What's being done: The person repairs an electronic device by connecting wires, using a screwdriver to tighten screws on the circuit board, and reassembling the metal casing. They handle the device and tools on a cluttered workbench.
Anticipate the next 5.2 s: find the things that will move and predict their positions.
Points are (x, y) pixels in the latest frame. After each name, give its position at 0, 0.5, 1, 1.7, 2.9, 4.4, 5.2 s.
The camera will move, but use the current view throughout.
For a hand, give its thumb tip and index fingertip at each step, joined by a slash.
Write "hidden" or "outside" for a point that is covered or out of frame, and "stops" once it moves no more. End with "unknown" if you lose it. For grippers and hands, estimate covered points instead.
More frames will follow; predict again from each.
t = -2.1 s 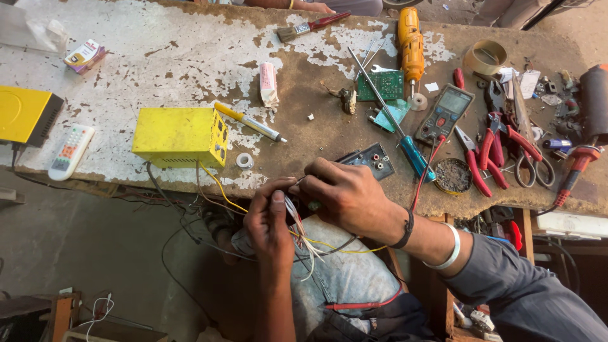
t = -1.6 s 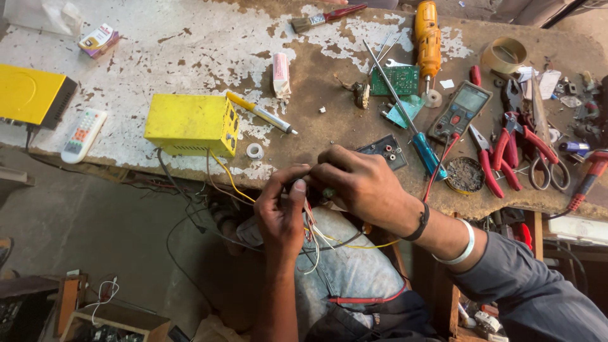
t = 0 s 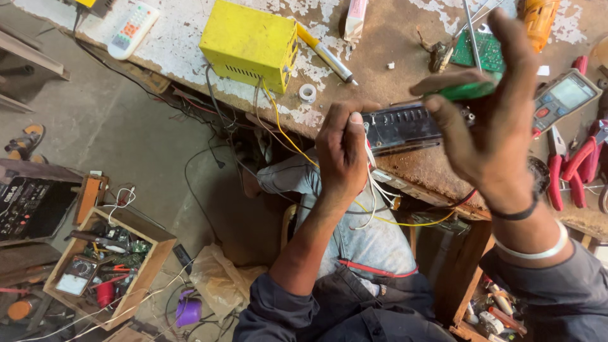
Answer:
black metal electronic device with stickers: (410, 127) (386, 143) (391, 129) (382, 136) (403, 123) (391, 124) (389, 124)
small green screwdriver: (454, 93) (391, 130) (408, 93) (386, 114) (435, 68) (378, 77) (391, 82)
right hand: (438, 101)/(478, 49) (389, 139)/(376, 119) (390, 108)/(385, 97) (379, 122)/(375, 103) (418, 83)/(410, 65) (371, 93)/(367, 55) (377, 99)/(370, 43)

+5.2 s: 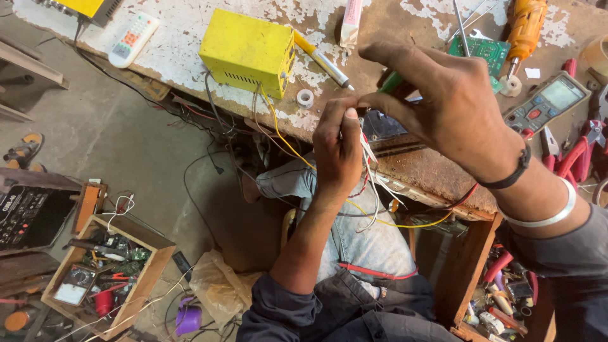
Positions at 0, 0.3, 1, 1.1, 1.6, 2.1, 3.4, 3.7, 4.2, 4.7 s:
black metal electronic device with stickers: (389, 125) (392, 122) (392, 124) (390, 123) (387, 136) (389, 137) (391, 129) (384, 138) (421, 173) (407, 144)
small green screwdriver: (390, 84) (398, 74) (397, 78) (396, 79) (402, 79) (416, 87) (405, 86) (409, 103) (537, 122) (520, 132)
red and white wire bundle: (370, 167) (369, 165) (368, 164) (367, 161) (370, 160) (375, 159) (377, 160) (375, 164) (382, 222) (371, 212)
left hand: (349, 111)/(364, 104) (349, 110)/(366, 103) (349, 111)/(366, 102) (348, 111)/(366, 103) (352, 110)/(367, 102) (356, 111)/(371, 104) (358, 111)/(371, 104) (359, 119)/(371, 108) (375, 197)/(338, 167) (355, 185)/(372, 181)
right hand: (377, 100)/(370, 46) (379, 93)/(385, 23) (377, 101)/(376, 16) (378, 103)/(376, 22) (378, 98)/(380, 14) (383, 99)/(392, 10) (385, 102)/(393, 69) (388, 110)/(409, 91) (526, 121)/(551, 103) (480, 199)/(492, 177)

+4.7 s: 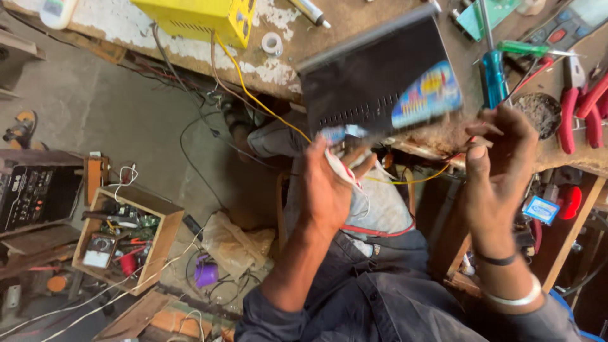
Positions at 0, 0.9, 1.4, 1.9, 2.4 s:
black metal electronic device with stickers: (378, 84) (380, 67) (373, 59) stops
red and white wire bundle: (342, 169) (435, 145) (387, 157) (379, 165) (374, 189)
left hand: (321, 140)/(342, 133) (366, 147)/(368, 130) (350, 139)/(367, 139) (397, 223)/(401, 228) (305, 213)/(307, 199)
right hand: (464, 146)/(482, 116) (501, 157)/(483, 158) (395, 235)/(391, 202) (410, 168)/(396, 145) (380, 179)/(370, 173)

